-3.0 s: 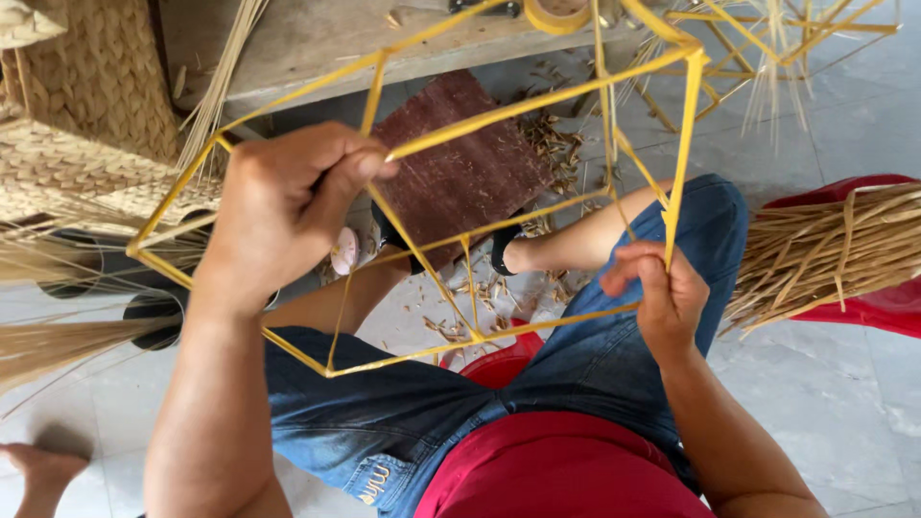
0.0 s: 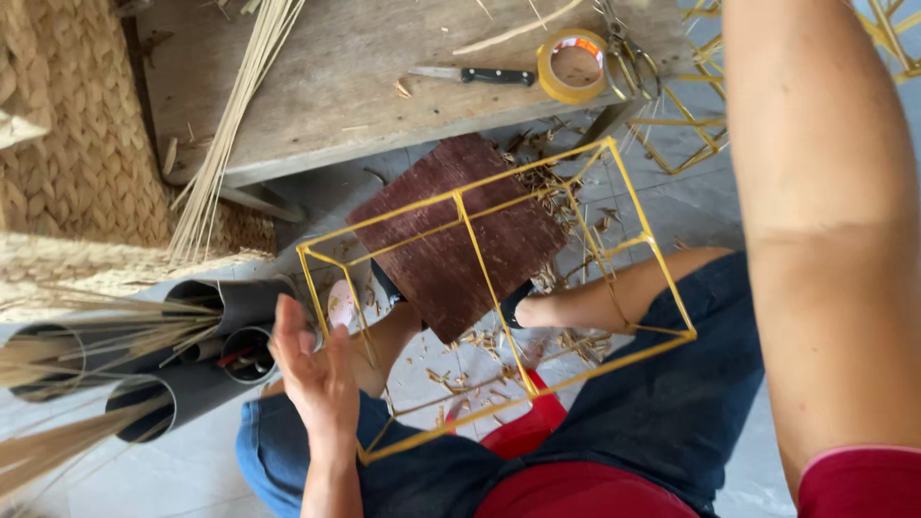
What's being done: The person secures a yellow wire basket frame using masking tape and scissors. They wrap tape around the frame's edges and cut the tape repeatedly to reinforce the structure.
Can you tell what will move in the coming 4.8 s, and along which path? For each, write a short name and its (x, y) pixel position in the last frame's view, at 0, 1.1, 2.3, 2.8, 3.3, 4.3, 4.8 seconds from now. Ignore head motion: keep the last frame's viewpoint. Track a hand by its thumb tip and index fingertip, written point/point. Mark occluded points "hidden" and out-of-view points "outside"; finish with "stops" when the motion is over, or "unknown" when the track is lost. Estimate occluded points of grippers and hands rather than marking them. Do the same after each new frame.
bundle of thin pale sticks: (240, 101) hidden (221, 140) (241, 72) (486, 190) (407, 272) (431, 260)
flat dried fiber strip: hidden (652, 385) (621, 338) (644, 320) (563, 322) hidden hidden
yellow wire frame with sticks attached: (885, 36) (885, 36) (885, 36) (885, 36) (885, 36) (885, 36) (920, 140)
left hand: (336, 328)/(289, 299) (387, 440)/(349, 418) (239, 99)/(201, 87) (229, 70)/(236, 86) (504, 224)/(538, 231) (426, 281)/(451, 288) (446, 280)/(473, 286)
right hand: outside (630, 376)/(625, 369) (638, 331)/(624, 310) (653, 323)/(639, 303) (622, 369)/(618, 317) unknown

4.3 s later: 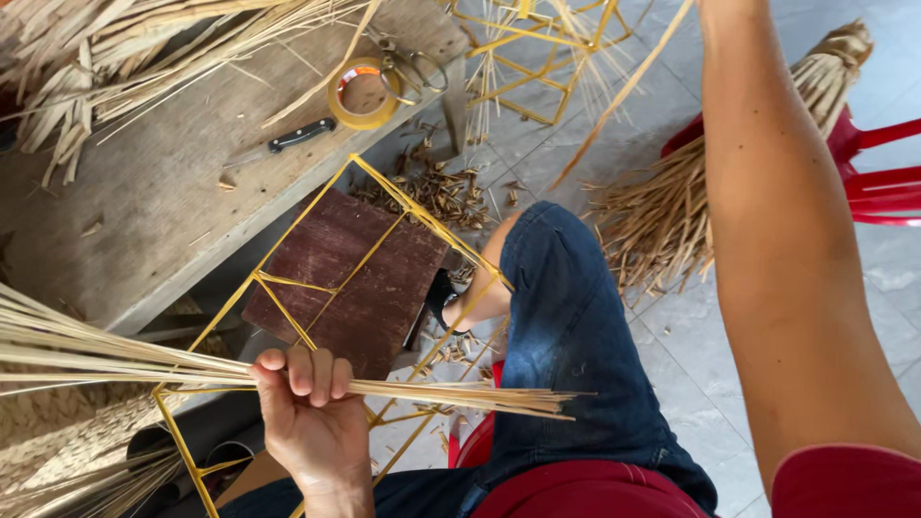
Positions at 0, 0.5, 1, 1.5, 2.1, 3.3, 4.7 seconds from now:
yellow wire basket frame: (334, 338) (334, 338) (334, 338) (334, 338) (334, 338) (334, 338) (359, 361)
bundle of thin pale sticks: (223, 371) (240, 352) (245, 368) (248, 404) (228, 421) (536, 199) hidden
flat dried fiber strip: hidden hidden hidden (883, 285) (669, 267) (608, 362) (480, 439)
yellow wire frame with sticks attached: (561, 32) (603, 68) (655, 113) (721, 169) (635, 213) (328, 355) (328, 355)
left hand: (252, 369)/(275, 365) (273, 358)/(300, 352) (266, 372)/(294, 366) (231, 401)/(263, 403) (217, 423)/(253, 414) (580, 234)/(602, 237) outside

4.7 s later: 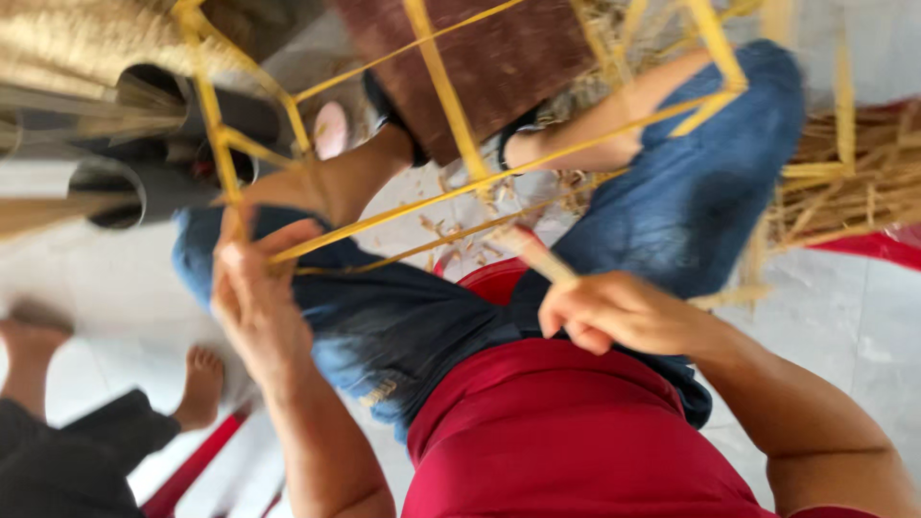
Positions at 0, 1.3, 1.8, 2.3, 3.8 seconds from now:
yellow wire basket frame: (460, 115) (463, 105) (446, 112) (439, 108) (466, 99)
flat dried fiber strip: (547, 262) (379, 256) (362, 287) (341, 144) (277, 159)
left hand: (231, 252)/(257, 212) (279, 250)/(283, 240) (282, 277)/(273, 265) (279, 265)/(257, 255) (293, 262)/(298, 265)
right hand: (575, 296)/(569, 328) (412, 268)/(435, 283) (410, 304)/(415, 312) (293, 99)/(289, 132) outside

